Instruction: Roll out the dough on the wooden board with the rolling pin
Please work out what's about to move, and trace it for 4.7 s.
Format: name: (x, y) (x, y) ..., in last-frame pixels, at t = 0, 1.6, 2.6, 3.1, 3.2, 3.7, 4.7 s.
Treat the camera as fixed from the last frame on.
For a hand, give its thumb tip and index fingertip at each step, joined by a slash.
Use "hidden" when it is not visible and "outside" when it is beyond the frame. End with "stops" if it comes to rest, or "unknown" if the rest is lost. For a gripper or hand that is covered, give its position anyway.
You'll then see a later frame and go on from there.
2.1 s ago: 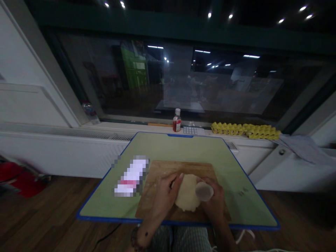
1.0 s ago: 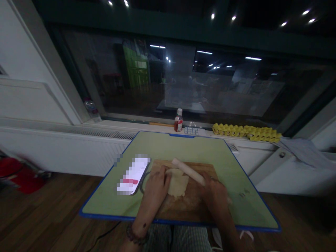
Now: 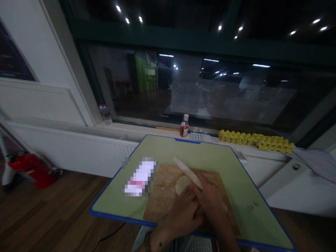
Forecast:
wooden rolling pin: (197, 181) (191, 189) (189, 190) (190, 200) (190, 198) (190, 192) (191, 192)
flattened sheet of dough: (184, 187) (191, 188) stops
left hand: (204, 213)/(212, 200) (181, 185)/(183, 179) (185, 185)/(188, 177) (180, 197)/(185, 185) (179, 191)/(183, 180) (178, 181)/(179, 171) (179, 182)/(181, 166)
right hand: (195, 183)/(195, 177) (208, 186)/(201, 179) (192, 182)/(189, 174) (203, 198)/(199, 185) (206, 195)/(201, 184) (206, 185)/(200, 176) (205, 186)/(201, 175)

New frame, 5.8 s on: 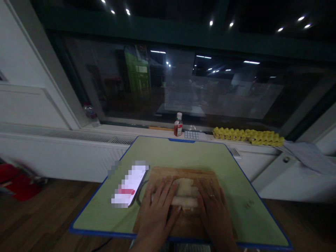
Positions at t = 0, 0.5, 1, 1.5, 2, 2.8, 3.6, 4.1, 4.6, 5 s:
wooden rolling pin: (185, 202) (186, 192) (186, 193) (186, 194) (186, 195) (184, 196) (185, 194) (184, 199) (183, 203) (184, 208)
left hand: (178, 205)/(177, 184) (180, 195)/(181, 175) (180, 199)/(179, 181) (180, 194)/(180, 182) (178, 191)/(179, 185) (176, 191)/(172, 177) (176, 191)/(175, 175) (175, 200)/(173, 179) (175, 206)/(174, 183) (173, 213)/(174, 189)
right hand: (200, 198)/(197, 184) (202, 188)/(195, 178) (201, 187)/(194, 177) (201, 189)/(194, 179) (201, 189)/(194, 180) (200, 188)/(194, 180) (200, 188)/(195, 181) (200, 194)/(200, 178) (199, 204)/(200, 187) (202, 212)/(206, 191)

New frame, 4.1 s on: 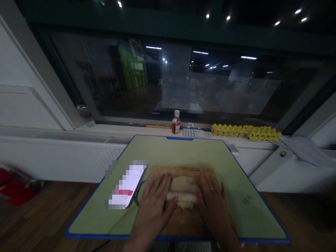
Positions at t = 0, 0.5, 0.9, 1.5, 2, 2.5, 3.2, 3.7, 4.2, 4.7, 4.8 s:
wooden rolling pin: (183, 197) (182, 202) (183, 206) (184, 194) stops
left hand: (174, 198)/(171, 177) (174, 205)/(173, 182) (172, 212)/(173, 188) (177, 192)/(176, 175) (177, 191)/(177, 177) (177, 190)/(178, 178) (177, 192)/(179, 182) stops
right hand: (199, 191)/(198, 175) (198, 201)/(199, 185) (201, 209)/(204, 188) (198, 186)/(195, 177) stops

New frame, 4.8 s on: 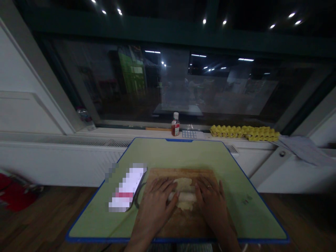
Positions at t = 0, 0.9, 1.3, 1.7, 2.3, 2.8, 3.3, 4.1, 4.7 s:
wooden rolling pin: (184, 197) (184, 197) (184, 199) (183, 202) (184, 197) (184, 201) (184, 205) (183, 201) (184, 194)
left hand: (177, 194)/(179, 185) (177, 194)/(180, 186) (177, 200)/(179, 187) (177, 207)/(179, 188) (179, 199)/(177, 179) (178, 206)/(178, 183) (177, 213)/(176, 190) (177, 204)/(172, 180) (177, 190)/(173, 172)
right hand: (198, 188)/(194, 180) (199, 189)/(194, 181) (199, 192)/(194, 183) (199, 197)/(194, 187) (199, 189)/(194, 180) (199, 194)/(194, 183) (199, 201)/(195, 188) (198, 196)/(195, 185) (197, 186)/(192, 179)

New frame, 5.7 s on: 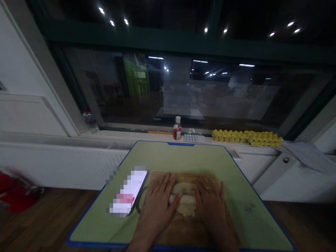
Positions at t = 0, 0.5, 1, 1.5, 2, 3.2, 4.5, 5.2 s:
wooden rolling pin: (184, 200) (184, 206) (184, 199) (184, 204) (183, 203) (184, 201) (185, 204) (185, 198)
left hand: (178, 196)/(176, 177) (178, 211)/(178, 188) (179, 196)/(176, 178) (177, 209)/(177, 187) (177, 209)/(177, 187) (179, 207)/(179, 185) (181, 213)/(179, 188) (183, 203)/(180, 182)
right hand: (197, 190)/(193, 184) (198, 204)/(196, 191) (198, 191)/(193, 185) (198, 200)/(193, 191) (198, 201)/(192, 191) (198, 194)/(193, 185) (199, 201)/(194, 189) (197, 190)/(192, 183)

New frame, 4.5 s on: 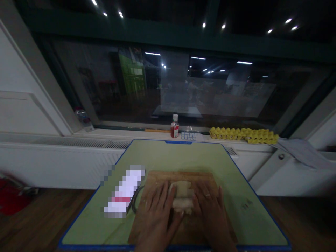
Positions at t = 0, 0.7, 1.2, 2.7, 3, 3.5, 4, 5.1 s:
left hand: (179, 211)/(176, 187) (180, 202)/(177, 181) (178, 209)/(177, 187) (151, 189)/(156, 175) (151, 190)/(156, 177) (152, 190)/(158, 177) (153, 189)/(156, 177) (152, 191)/(157, 181)
right hand: (196, 200)/(192, 187) (194, 189)/(190, 181) (196, 198)/(191, 187) (216, 192)/(217, 176) (217, 187)/(217, 171) (212, 191)/(204, 179) (214, 193)/(207, 180) (211, 186)/(206, 177)

